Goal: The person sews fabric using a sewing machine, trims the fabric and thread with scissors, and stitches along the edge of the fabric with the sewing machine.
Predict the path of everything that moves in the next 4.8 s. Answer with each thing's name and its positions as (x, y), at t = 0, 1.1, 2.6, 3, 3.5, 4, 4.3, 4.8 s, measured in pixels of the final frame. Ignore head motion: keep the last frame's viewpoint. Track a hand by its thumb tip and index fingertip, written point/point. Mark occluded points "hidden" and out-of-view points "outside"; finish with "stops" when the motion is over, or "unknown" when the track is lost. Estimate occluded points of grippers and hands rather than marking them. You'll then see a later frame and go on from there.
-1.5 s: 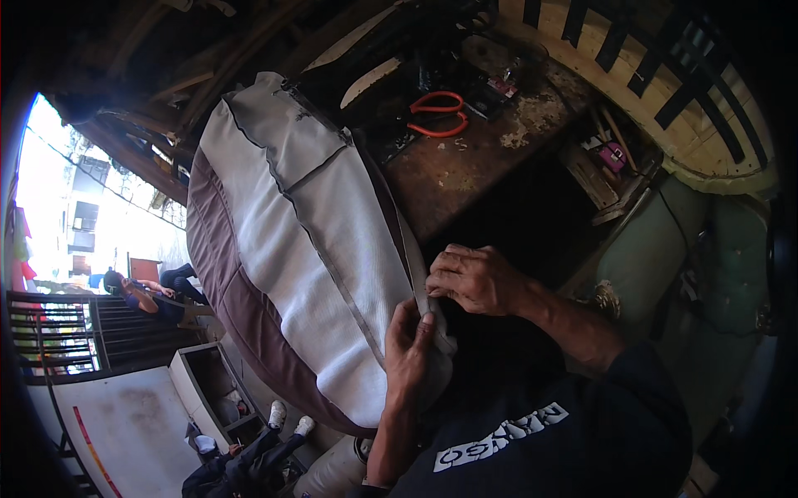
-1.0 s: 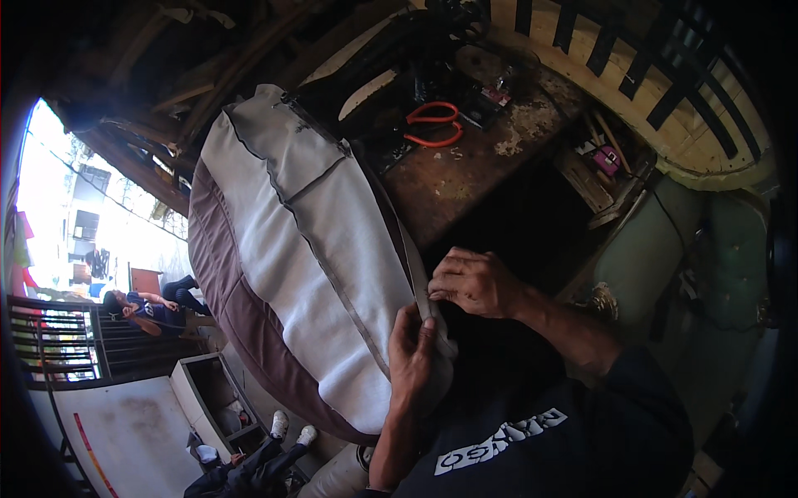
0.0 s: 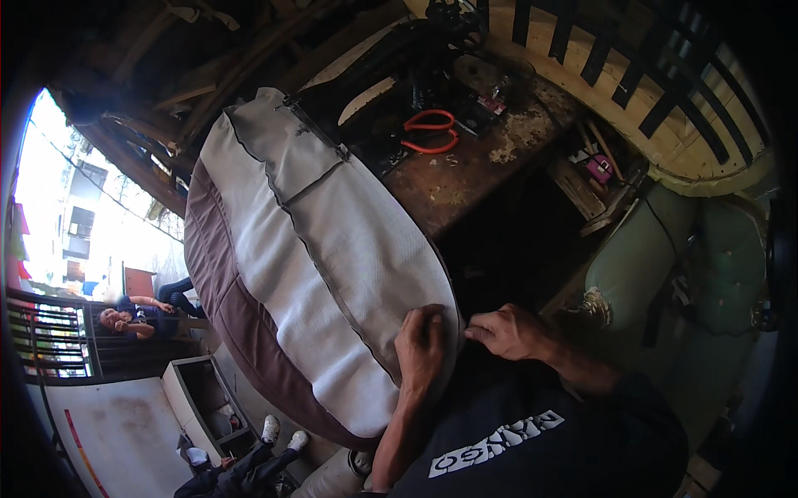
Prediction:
left hand: (434, 318)/(437, 311) (405, 428)/(381, 428) (282, 299)/(262, 295) (267, 311)/(263, 310) (254, 299)/(251, 301) stops
right hand: (471, 330)/(482, 328) (451, 337)/(463, 338) (452, 306)/(446, 291) (432, 307)/(440, 310) (440, 318)/(458, 326) (449, 317)/(467, 329) (453, 316)/(467, 329) (456, 315)/(464, 330)

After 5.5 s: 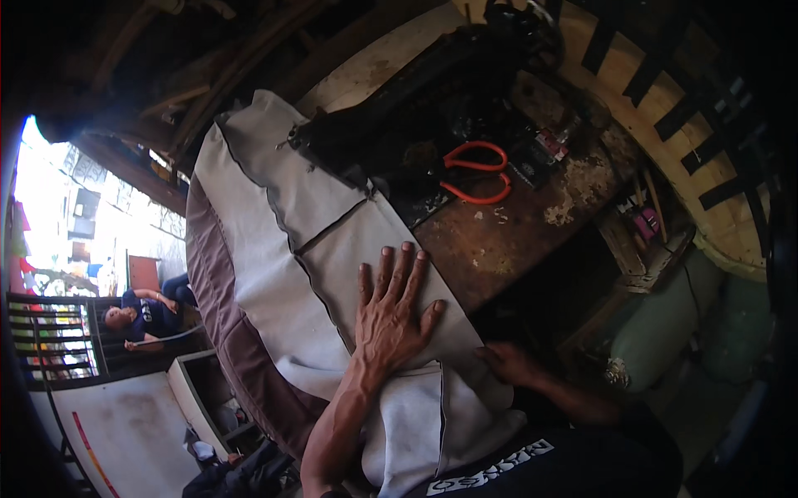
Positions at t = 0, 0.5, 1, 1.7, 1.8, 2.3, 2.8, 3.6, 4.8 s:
grey and maroon fabric seat cover: (318, 293) (316, 279) (306, 261) (295, 228) (295, 224) (293, 207) (290, 200) (289, 198) (327, 301)
left hand: (439, 303)/(420, 252) (449, 302)/(429, 249) (451, 316)/(432, 261) (432, 290)/(415, 237) (428, 279)/(411, 239) (407, 256)/(400, 226) (387, 253)/(400, 229) (380, 236)/(387, 227) (271, 346)/(258, 325)
right hand: (474, 349)/(482, 355) (389, 148)/(390, 143) (333, 152)/(333, 133) (319, 126)/(322, 116) (319, 123)/(322, 113) (310, 106)/(313, 96) (303, 99)/(302, 91) (300, 87)/(303, 83) (483, 387)/(472, 385)

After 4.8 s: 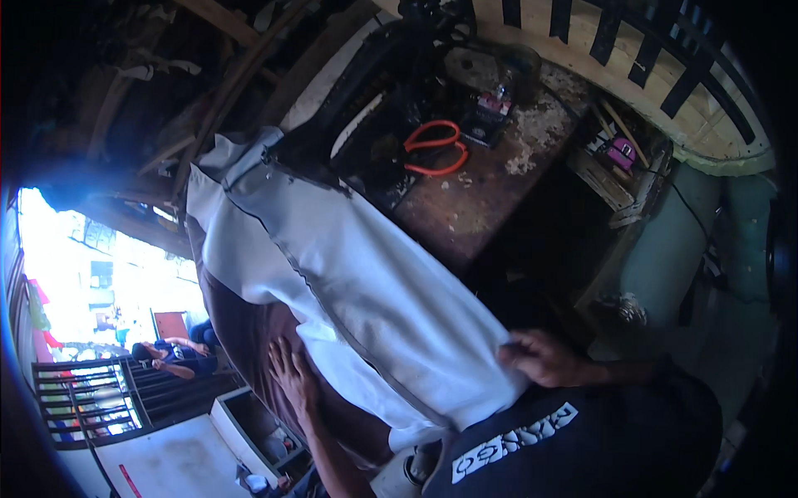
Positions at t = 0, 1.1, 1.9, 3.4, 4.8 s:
grey and maroon fabric seat cover: (334, 299) (350, 296) (292, 377) (303, 415) (289, 411)
left hand: (294, 354)/(280, 338) (418, 282)/(403, 243) (394, 466)/(387, 460) outside (348, 493)/(361, 490)
right hand: (494, 351)/(486, 354) (524, 406)/(532, 399) (303, 423)/(309, 419) (340, 411)/(338, 397) outside

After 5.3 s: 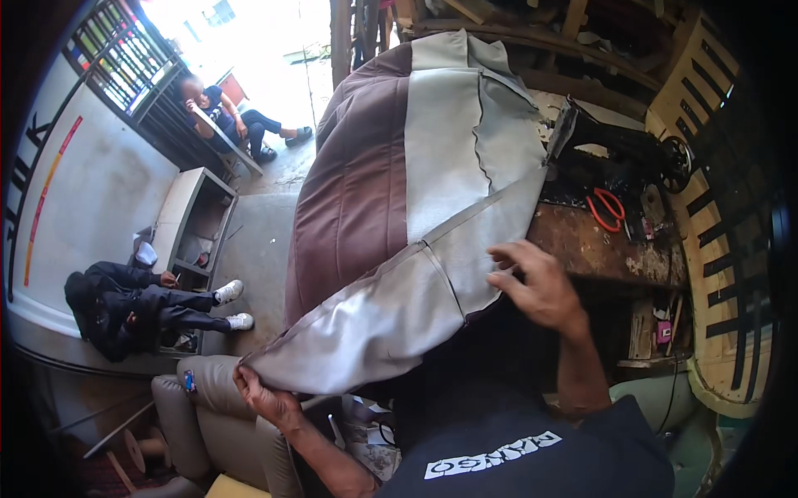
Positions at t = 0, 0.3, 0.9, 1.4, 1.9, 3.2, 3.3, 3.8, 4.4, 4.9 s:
grey and maroon fabric seat cover: (409, 205) (414, 207) (412, 209) (411, 199) (421, 195) (419, 188) (420, 190) (429, 183) stops
orange-handled scissors: (598, 202) (598, 202) (598, 202) (598, 202) hidden (497, 262) (498, 264) (528, 248) (529, 256) (524, 251)
left hand: (240, 367)/(244, 359) (237, 372)/(245, 364) (249, 360)/(255, 352) (254, 355)/(243, 352) (454, 255)/(443, 231) (455, 262)/(447, 241) (450, 269)/(452, 253) (446, 267)/(437, 262) (435, 268)/(427, 257) (435, 269)/(426, 261)
right hand: (492, 277)/(494, 251) (486, 240)/(482, 224) (475, 239)/(461, 228) (490, 227)/(479, 215) (571, 196)/(574, 188) (485, 235)/(482, 249) (501, 233)/(492, 245) (506, 225)/(516, 234) (489, 234)/(502, 239) (486, 229)/(500, 238)

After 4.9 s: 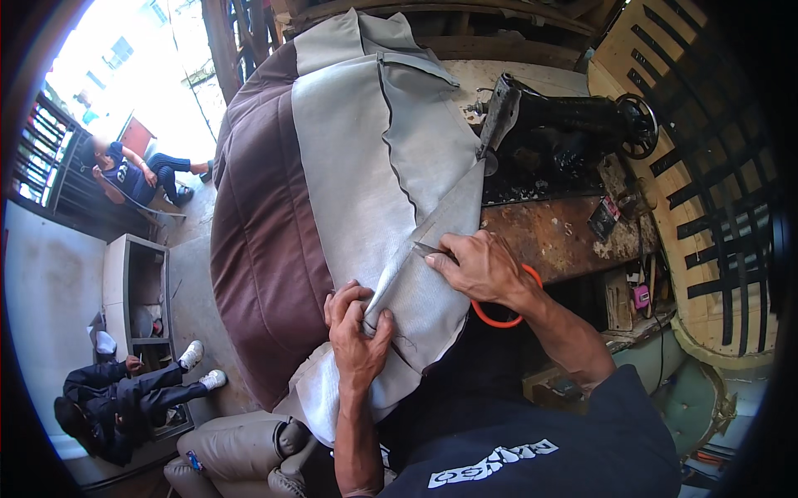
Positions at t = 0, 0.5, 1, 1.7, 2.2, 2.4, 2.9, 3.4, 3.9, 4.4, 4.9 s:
grey and maroon fabric seat cover: (347, 218) (354, 210) (349, 211) (359, 210) (378, 214) (379, 214) (380, 220) (381, 221) (367, 224) (381, 230) (376, 217)
orange-handled scissors: (481, 278) (487, 278) (486, 277) (560, 226) (568, 263) (567, 259) (570, 243) stops
left hand: (385, 315)/(372, 309) (385, 317)/(377, 307) (402, 256)/(399, 248) (441, 297)/(440, 278) (490, 338)/(498, 304) (489, 343)/(497, 308) (498, 371)/(497, 341) (492, 382)/(495, 362) (487, 386)/(490, 363) (451, 376)/(452, 361) (422, 385)/(410, 384)
right hand: (431, 256)/(450, 258) (439, 258)/(450, 257) (432, 257)/(452, 254) (521, 186)/(533, 188) (517, 258)/(528, 254) (517, 247)/(525, 244) (499, 252)/(500, 244) (509, 243)/(502, 236) (507, 341)/(506, 338) (507, 359)/(510, 355) (733, 311)/(750, 271)

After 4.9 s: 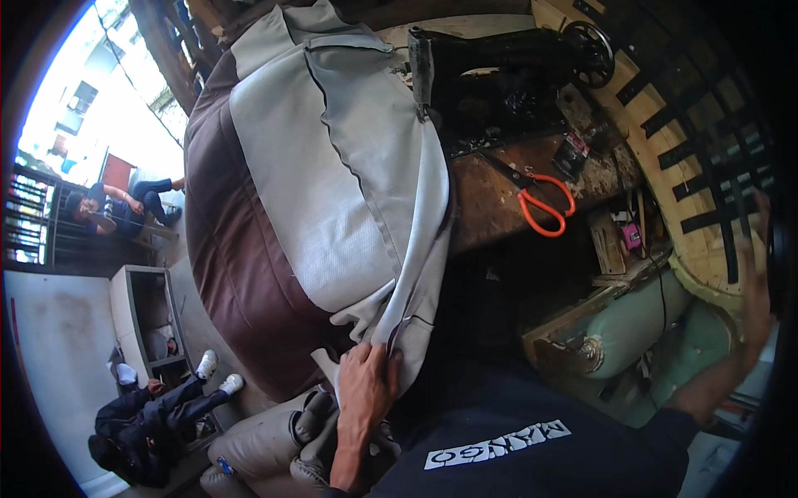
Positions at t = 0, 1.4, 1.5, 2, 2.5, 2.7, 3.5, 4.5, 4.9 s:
grey and maroon fabric seat cover: (318, 205) (346, 234) (356, 241) (367, 256) (353, 231) (341, 219) (330, 196) (314, 182) (321, 175)
left hand: (395, 357)/(384, 357) (521, 420)/(508, 423) (520, 423)/(508, 424) (522, 419)/(506, 417) (292, 277)/(270, 263) (252, 260)/(233, 245) (240, 246)/(226, 228) (409, 170)/(398, 135) (410, 172)/(402, 135)
right hand: (723, 234)/(735, 185) (532, 309)/(532, 296) (529, 300)/(531, 290) (484, 292)/(496, 269) (472, 271)/(482, 267) (476, 281)/(485, 281) (458, 305)/(462, 301) (511, 60)/(516, 67) (587, 29)/(596, 40)

